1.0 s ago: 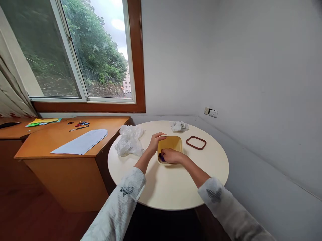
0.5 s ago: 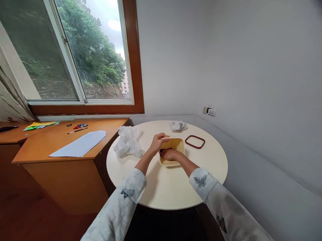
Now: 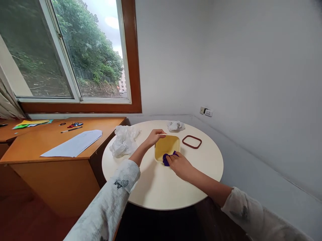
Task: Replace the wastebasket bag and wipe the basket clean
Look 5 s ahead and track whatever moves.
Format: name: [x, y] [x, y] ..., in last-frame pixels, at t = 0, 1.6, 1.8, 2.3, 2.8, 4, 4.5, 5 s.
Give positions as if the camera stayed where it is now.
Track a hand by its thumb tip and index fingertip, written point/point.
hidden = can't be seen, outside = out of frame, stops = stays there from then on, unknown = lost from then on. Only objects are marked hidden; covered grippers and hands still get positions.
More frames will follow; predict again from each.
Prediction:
purple cloth: [168, 159] [157, 151] [160, 153] [157, 154] hidden [158, 154] [161, 152] [163, 158]
left hand: [165, 136]/[168, 136] [159, 139]/[166, 136] [159, 139]/[167, 136] [160, 140]/[167, 137] [159, 139]/[166, 136] [159, 138]/[166, 131] [165, 142]/[173, 136] [164, 140]/[171, 136]
right hand: [172, 166]/[167, 157] [158, 157]/[160, 154] [161, 157]/[164, 159] [160, 155]/[161, 160] unknown

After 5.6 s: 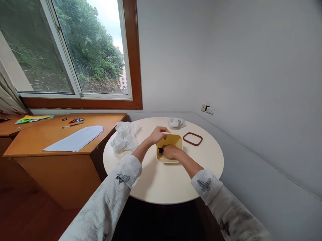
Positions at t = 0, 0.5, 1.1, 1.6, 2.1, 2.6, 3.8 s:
yellow plastic wastebasket: [170, 147] [171, 147] [171, 147] [172, 139] [169, 144] [169, 146] [166, 146]
purple cloth: [161, 150] [163, 153] [169, 160] [165, 146] [161, 155] [159, 149] [167, 158]
left hand: [165, 137]/[171, 135] [166, 137]/[169, 136] [166, 136]/[171, 135] [167, 135]/[168, 125] [162, 138]/[169, 132] stops
right hand: [163, 153]/[164, 152] [168, 159]/[168, 158] [180, 165]/[174, 162] [165, 151]/[164, 147] [163, 160]/[162, 158] [159, 152]/[160, 150] [174, 158]/[169, 155]

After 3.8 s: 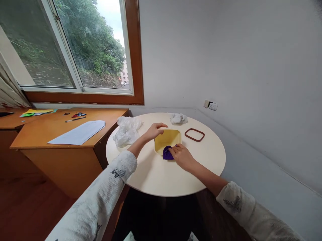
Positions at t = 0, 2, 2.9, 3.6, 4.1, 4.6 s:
purple cloth: [168, 153] [161, 147] [159, 145] [167, 153] [168, 151] [166, 146]
left hand: [162, 133]/[169, 128] [162, 133]/[172, 129] [162, 133]/[171, 129] [159, 132]/[168, 129] [164, 131]/[170, 123] [164, 132]/[173, 122]
right hand: [175, 153]/[170, 150] [165, 152]/[167, 154] [161, 150]/[163, 149] [172, 156]/[171, 154] [176, 153]/[170, 151] [164, 150]/[165, 149]

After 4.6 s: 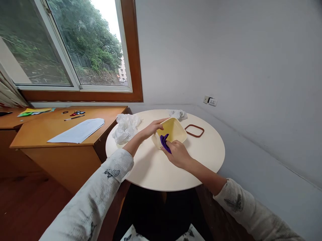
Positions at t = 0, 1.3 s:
yellow plastic wastebasket: [170, 133] [173, 140]
left hand: [163, 129]/[172, 119] [166, 133]/[179, 127]

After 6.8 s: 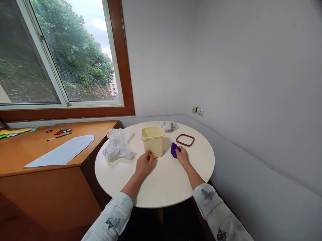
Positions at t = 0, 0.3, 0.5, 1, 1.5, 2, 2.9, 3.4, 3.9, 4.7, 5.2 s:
yellow plastic wastebasket: [153, 141] [153, 140] [154, 136] [153, 136] [153, 136] [153, 136] [153, 132] stops
purple cloth: [175, 150] [174, 150] [174, 150] [181, 135] [179, 146] [175, 141] [156, 152] [151, 151] [153, 153] [152, 152] [150, 152]
brown wastebasket rim ring: [185, 140] [185, 140] [185, 140] [185, 140] [186, 142] [182, 141] [160, 146] [156, 144] [157, 144] [162, 146] [159, 144]
left hand: [152, 156]/[153, 154] [156, 159]/[157, 151] [159, 162]/[160, 150] [157, 161]/[159, 155] [157, 161]/[159, 156] [156, 155]/[156, 148] [160, 151]/[160, 151] [153, 149]/[154, 148] [157, 152]/[156, 151] [154, 151]/[152, 148] [153, 150]/[151, 148]
right hand: [177, 149]/[175, 149] [177, 150]/[174, 150] [177, 150]/[174, 150] [183, 140]/[182, 136] [182, 147]/[182, 145] [178, 144]/[178, 143] [159, 156]/[157, 149] [164, 148]/[163, 151] unknown

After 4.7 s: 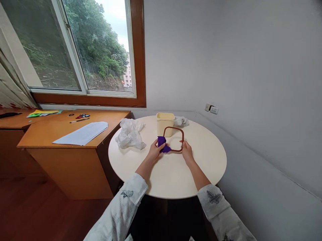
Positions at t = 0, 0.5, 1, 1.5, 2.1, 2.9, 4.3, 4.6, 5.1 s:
brown wastebasket rim ring: [174, 139] [171, 138] [170, 143] [168, 139] [172, 142] [172, 147] [170, 150] [170, 149] hidden
left hand: [166, 143]/[164, 140] [165, 143]/[163, 140] [162, 141]/[161, 139] [160, 140]/[159, 138] [162, 141]/[161, 139] [164, 143]/[164, 142] [161, 143]/[162, 143] [162, 141]/[162, 141] [166, 141]/[166, 141]
right hand: [184, 142]/[179, 143] [177, 144]/[179, 138] [179, 145]/[178, 138] [174, 145]/[180, 137] [179, 145]/[181, 137] unknown

